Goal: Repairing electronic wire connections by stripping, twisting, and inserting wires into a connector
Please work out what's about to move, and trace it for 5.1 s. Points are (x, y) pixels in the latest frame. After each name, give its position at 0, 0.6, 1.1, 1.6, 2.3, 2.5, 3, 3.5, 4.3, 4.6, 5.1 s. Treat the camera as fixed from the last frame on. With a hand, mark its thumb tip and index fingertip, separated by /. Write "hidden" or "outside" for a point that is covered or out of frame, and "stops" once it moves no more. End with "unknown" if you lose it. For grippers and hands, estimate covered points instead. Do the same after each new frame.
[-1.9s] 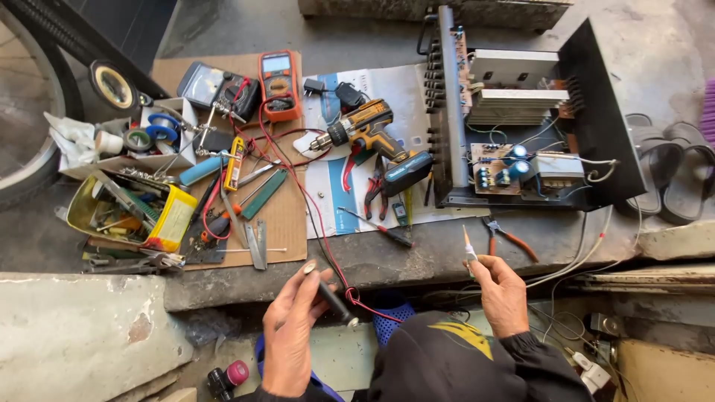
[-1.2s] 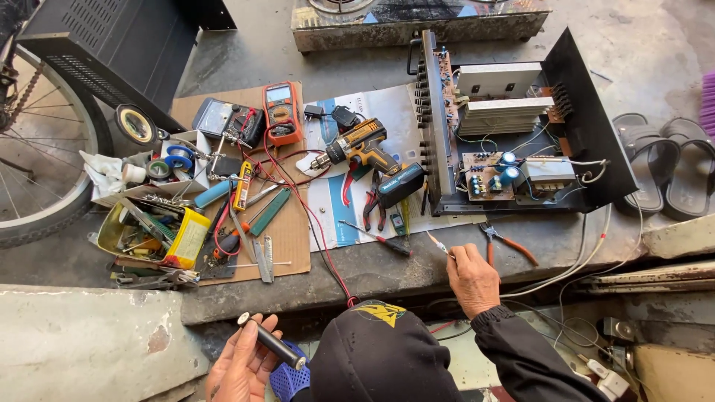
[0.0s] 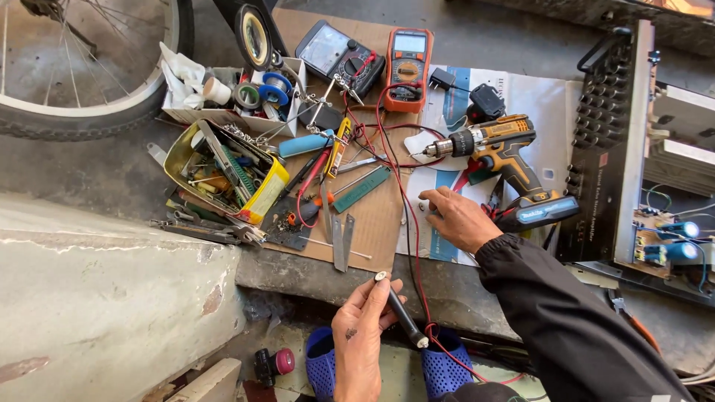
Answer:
black U-shaped handle: (402, 314) (403, 316) (432, 316) (488, 336) (521, 347) (520, 342) (512, 333) (482, 308) (436, 290) (456, 302) (464, 309)
small round metal washer: (423, 205) (423, 207) (490, 278) (542, 341) (568, 349) (566, 345) (559, 344) (555, 327) (532, 338) (531, 337) (512, 331)
left hand: (382, 285)/(393, 279) (384, 287)/(392, 282) (429, 303)/(426, 284) (493, 348)/(489, 320) (528, 352)/(523, 330) (527, 353)/(522, 328) (513, 351)/(512, 320) (484, 318)/(484, 313) (464, 309)/(463, 282) (486, 322)/(487, 297) (488, 327)/(495, 301)
right hand: (433, 218)/(423, 197) (426, 212)/(423, 204) (493, 290)/(491, 270) (535, 353)/(535, 321) (560, 358)/(562, 331) (560, 355)/(561, 328) (552, 354)/(553, 324) (556, 336)/(544, 308) (518, 351)/(526, 324) (512, 349)/(526, 322) (502, 345)/(515, 321)

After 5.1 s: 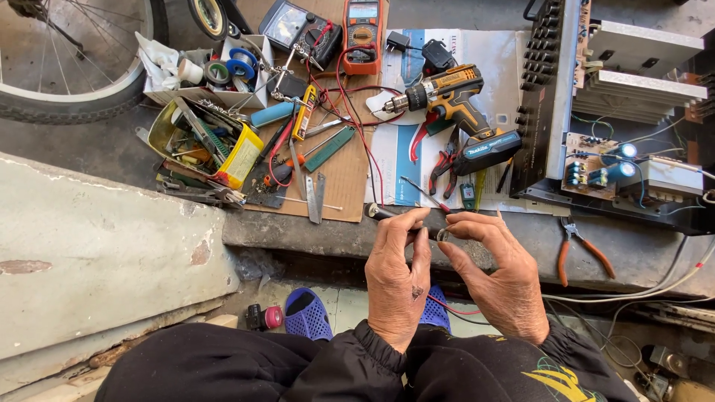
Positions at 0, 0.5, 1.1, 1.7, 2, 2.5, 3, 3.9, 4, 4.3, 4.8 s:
black U-shaped handle: (402, 222) (403, 223) (410, 224) (404, 223) (403, 223) (402, 220) (488, 255) (424, 273) (409, 270) (400, 267) (399, 257)
left hand: (426, 238)/(425, 211) (425, 238)/(426, 212) (427, 240)/(431, 211) (428, 241)/(427, 212) (431, 241)/(429, 214) (425, 236)/(422, 210) (439, 247)/(436, 193) (386, 297)/(395, 243) (385, 296)/(390, 246) (379, 286)/(375, 238) (386, 281)/(381, 236)
right hand: (442, 255)/(450, 232) (441, 256)/(450, 233) (441, 258)/(449, 232) (442, 255)/(449, 230) (442, 257)/(449, 230) (450, 254)/(455, 220) (452, 268)/(469, 219) (419, 299)/(444, 257) (406, 299)/(420, 258) (398, 291)/(408, 249) (398, 280)/(404, 237)

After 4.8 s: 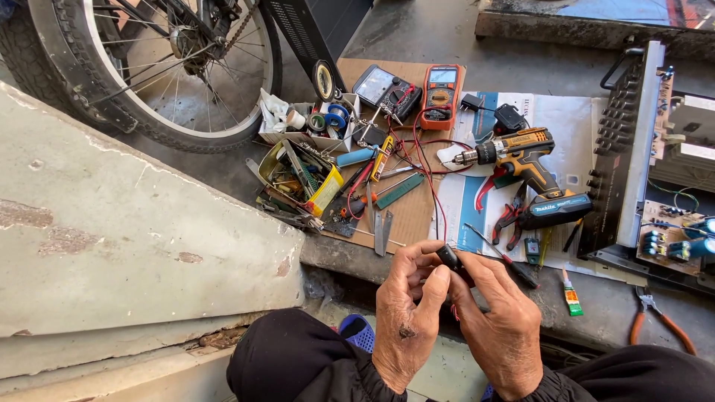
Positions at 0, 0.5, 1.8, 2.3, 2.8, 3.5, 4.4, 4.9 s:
left hand: (445, 277)/(443, 246) (446, 282)/(440, 246) (441, 284)/(441, 247) (439, 283)/(439, 248) stops
right hand: (452, 286)/(459, 251) (450, 282)/(452, 250) (452, 282)/(454, 252) (448, 281)/(449, 251) (444, 280)/(446, 251) stops

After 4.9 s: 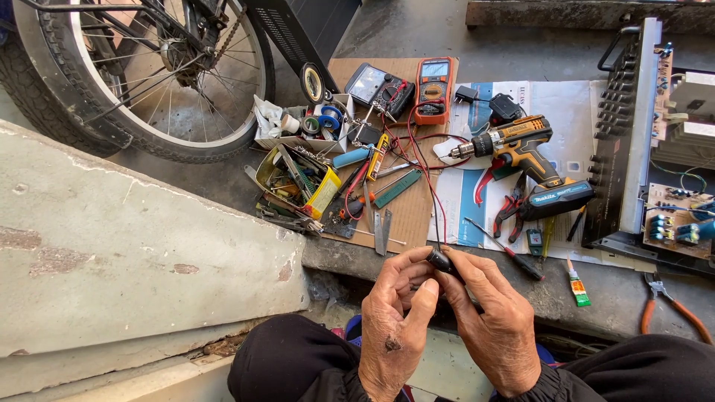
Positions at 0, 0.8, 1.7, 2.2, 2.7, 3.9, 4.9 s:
black U-shaped handle: (445, 265) (457, 301) (458, 338) (455, 333) (452, 329) (447, 336) (455, 300)
left hand: (433, 290)/(429, 252) (390, 282)/(392, 254) (423, 303)/(423, 273) (416, 286)/(422, 271) (420, 287)/(423, 272) (421, 295)/(421, 277) (403, 290)/(391, 254)
right hand: (443, 286)/(445, 250) (470, 271)/(431, 267) (460, 288)/(441, 311) (456, 288)/(429, 298) (456, 286)/(424, 295) (457, 289)/(432, 314) (469, 284)/(434, 273)

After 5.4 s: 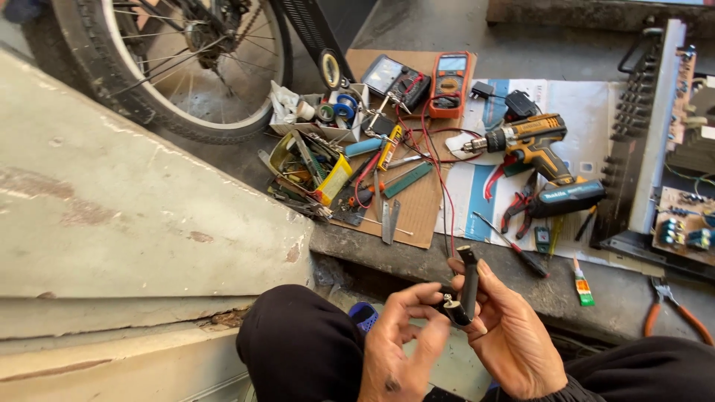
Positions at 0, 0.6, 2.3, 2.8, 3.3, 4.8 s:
black U-shaped handle: (469, 288) (433, 297) hidden hidden (531, 232) (505, 200)
piece of white tissue: hidden hidden (282, 112) (290, 95) (414, 154) (486, 154)
left hand: (442, 329)/(438, 293) (431, 345)/(428, 328) (279, 114)/(279, 118) (280, 97)/(284, 99) (405, 154)/(410, 157) (477, 162)/(474, 149)
right hand: (488, 268)/(455, 259) (451, 294)/(427, 282) unknown

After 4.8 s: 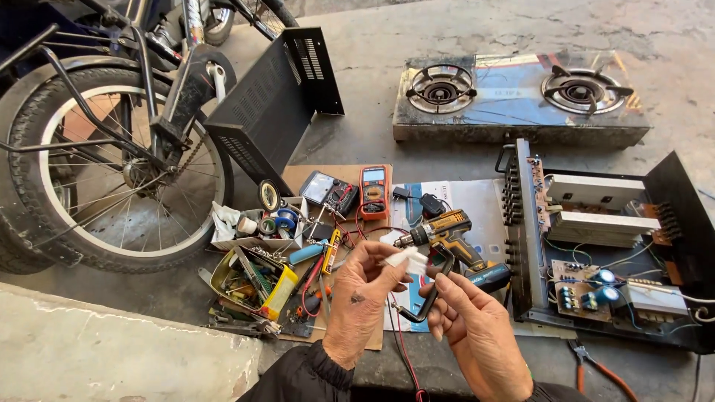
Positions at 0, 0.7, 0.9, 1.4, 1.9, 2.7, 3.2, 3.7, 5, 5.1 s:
black U-shaped handle: (431, 295) (433, 294) (428, 301) (422, 315) (418, 321) (419, 322) (420, 322) (420, 322) (426, 327) (425, 329)
piece of white tissue: (409, 261) (412, 265) (426, 270) (432, 278) (431, 278) (433, 278) (432, 279) (433, 284) stops
left hand: (403, 269)/(399, 257) (402, 271)/(399, 255) (415, 278)/(414, 263) (422, 287)/(408, 275) (423, 287)/(405, 263) (421, 282)/(411, 266) (421, 283)/(413, 265) (422, 285)/(413, 266) (429, 288)/(425, 284) (429, 290)/(432, 294)
right hand: (447, 282)/(430, 275) (450, 281)/(423, 276) (445, 283)/(427, 291) (439, 297)/(424, 289) (432, 302)/(416, 294) (432, 305)/(417, 296) (432, 305)/(418, 294) (432, 308)/(417, 300) (439, 309)/(420, 315) (438, 312)/(420, 309)

